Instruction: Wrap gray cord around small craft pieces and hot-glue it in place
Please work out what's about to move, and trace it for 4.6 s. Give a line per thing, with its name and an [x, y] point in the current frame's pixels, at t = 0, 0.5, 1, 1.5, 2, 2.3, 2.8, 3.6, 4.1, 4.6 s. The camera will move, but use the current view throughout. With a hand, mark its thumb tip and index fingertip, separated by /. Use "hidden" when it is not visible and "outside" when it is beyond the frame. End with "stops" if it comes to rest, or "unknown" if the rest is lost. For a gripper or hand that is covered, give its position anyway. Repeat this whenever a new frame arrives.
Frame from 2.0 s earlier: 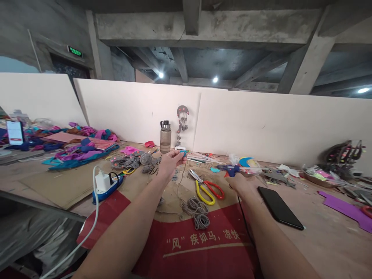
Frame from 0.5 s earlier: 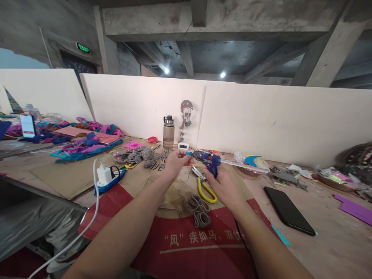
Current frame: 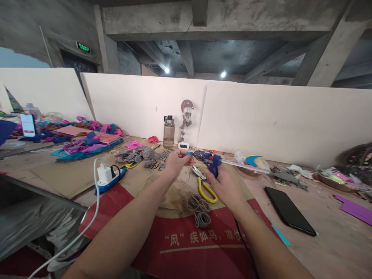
blue hot glue gun: [211, 160] [211, 161] [212, 161] [222, 173] [229, 182] [239, 182] stops
small teal craft piece: [189, 153] [189, 153] [189, 153] [192, 155] [199, 159] [201, 161] [202, 163] [204, 165] stops
left hand: [193, 155]/[190, 156] [194, 155]/[190, 156] [193, 155]/[190, 156] [196, 157]/[192, 158] [201, 161]/[197, 161] [202, 164]/[200, 162] [206, 164]/[202, 164] [206, 166]/[203, 167] [205, 168]/[203, 169] [202, 167]/[199, 168]

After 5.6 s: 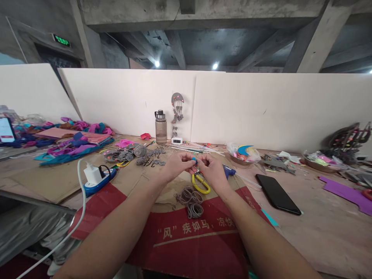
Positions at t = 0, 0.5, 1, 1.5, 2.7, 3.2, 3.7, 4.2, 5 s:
blue hot glue gun: [229, 171] [229, 171] [229, 171] [229, 171] [224, 176] [219, 159] [212, 156] [203, 151] [200, 153]
small teal craft piece: [194, 160] [192, 160] [194, 162] [193, 163] [171, 146] [178, 146] [178, 145] [179, 148] [180, 150]
left hand: [199, 162]/[196, 161] [196, 163]/[193, 163] [198, 165]/[197, 164] [194, 162]/[193, 163] [172, 144]/[170, 144] [179, 145]/[178, 147] [178, 145]/[178, 147] [179, 146]/[178, 148] [181, 147]/[179, 149]
right hand: [198, 160]/[197, 163] [197, 161]/[195, 164] [199, 163]/[198, 166] [196, 165]/[196, 157] [221, 162]/[224, 164] [219, 164]/[220, 164] unknown

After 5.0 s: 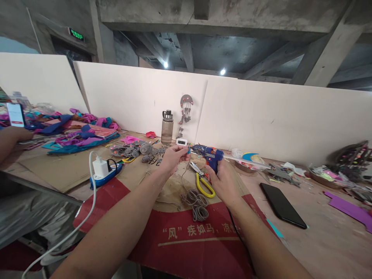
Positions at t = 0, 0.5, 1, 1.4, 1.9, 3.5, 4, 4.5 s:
blue hot glue gun: [211, 156] [211, 155] [212, 155] [211, 155] [211, 156] [227, 181] [235, 180] [235, 180]
small teal craft piece: [189, 151] [189, 151] [189, 150] [188, 150] [190, 151] [192, 151] [197, 151] [200, 156]
left hand: [191, 148]/[188, 150] [191, 148]/[188, 150] [190, 147]/[187, 150] [190, 147]/[187, 149] [191, 148]/[188, 151] [191, 151]/[193, 150] [193, 153]/[193, 151] [200, 156]/[198, 155]
right hand: [208, 165]/[209, 156] [209, 164]/[209, 156] [209, 165]/[210, 155] [209, 165]/[209, 157] [209, 165]/[209, 157] [226, 167]/[231, 168] [198, 154]/[198, 156] [204, 156]/[203, 159]

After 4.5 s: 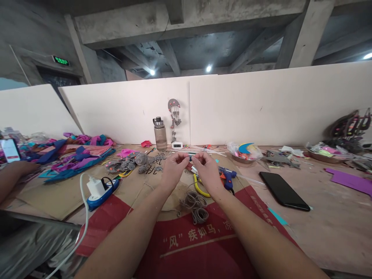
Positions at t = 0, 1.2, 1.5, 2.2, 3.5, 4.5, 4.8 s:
blue hot glue gun: [228, 177] [228, 177] [228, 177] [228, 177] hidden hidden [216, 143]
small teal craft piece: [191, 158] [192, 159] [192, 160] [194, 163] [157, 146] [169, 146] [171, 148]
left hand: [190, 158]/[189, 157] [192, 159]/[191, 161] [192, 158]/[190, 161] [194, 161]/[196, 162] [155, 145]/[155, 145] [167, 145]/[168, 146] [170, 147]/[171, 148]

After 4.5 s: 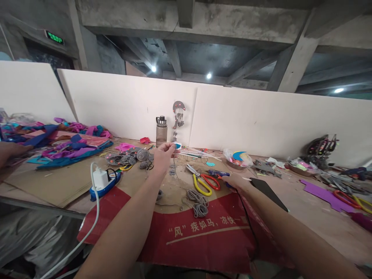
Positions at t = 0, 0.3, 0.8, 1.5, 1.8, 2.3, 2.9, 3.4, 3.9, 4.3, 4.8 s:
blue hot glue gun: hidden [218, 148] [205, 157] stops
small teal craft piece: [178, 146] [179, 147] [184, 150] stops
left hand: [176, 144]/[176, 146] [178, 147]/[178, 147] [183, 148]/[181, 151] [186, 150]/[185, 151] stops

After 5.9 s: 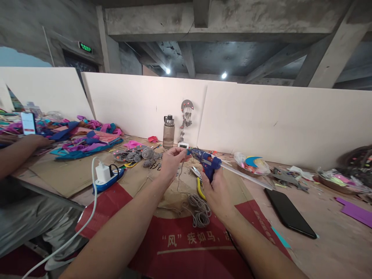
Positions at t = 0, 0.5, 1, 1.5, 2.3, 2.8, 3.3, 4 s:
blue hot glue gun: [209, 162] [221, 157] [228, 169] [236, 183] stops
small teal craft piece: [188, 152] [184, 148] [188, 152] [199, 161] [204, 164] [202, 165] [206, 166] [201, 162]
left hand: [189, 150]/[187, 152] [184, 148]/[182, 151] [187, 154]/[188, 153] [195, 161]/[197, 161] [206, 164]/[203, 163] [205, 164]/[203, 163] [208, 168]/[208, 167] [202, 159]/[200, 161]
right hand: [203, 171]/[206, 166] [214, 165]/[214, 165] unknown

